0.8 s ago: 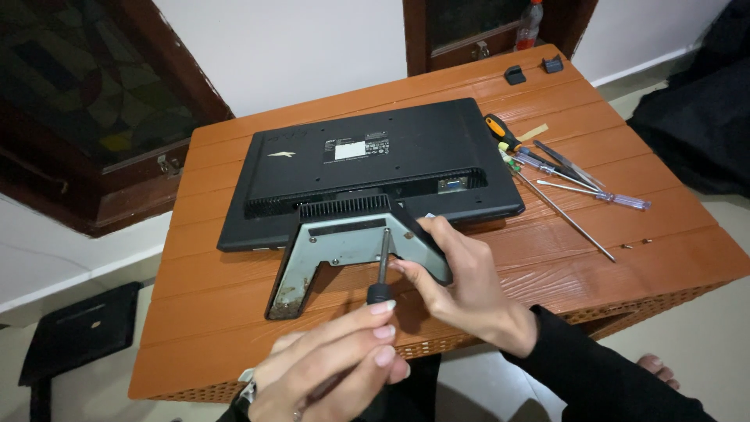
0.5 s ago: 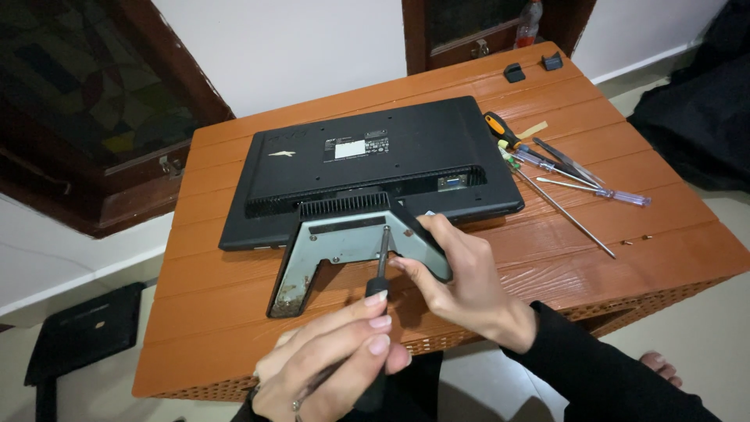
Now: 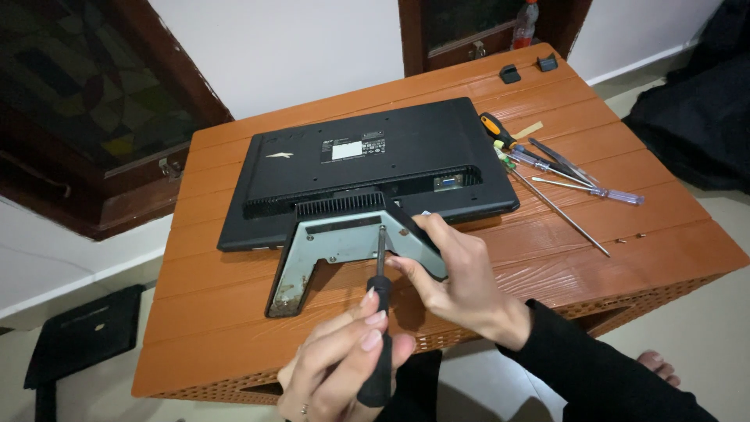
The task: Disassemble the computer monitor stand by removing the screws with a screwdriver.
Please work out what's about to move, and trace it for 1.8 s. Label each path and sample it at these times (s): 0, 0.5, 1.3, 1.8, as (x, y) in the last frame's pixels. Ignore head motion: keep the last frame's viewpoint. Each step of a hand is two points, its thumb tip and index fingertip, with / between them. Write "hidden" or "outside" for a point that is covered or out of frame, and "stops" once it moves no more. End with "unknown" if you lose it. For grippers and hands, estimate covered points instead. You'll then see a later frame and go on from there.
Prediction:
black-handled screwdriver: (379, 300) (370, 307) (355, 304) (351, 306)
left hand: (410, 342)/(379, 330) (380, 350)/(356, 336) (415, 333)/(380, 312) (363, 322)/(376, 303)

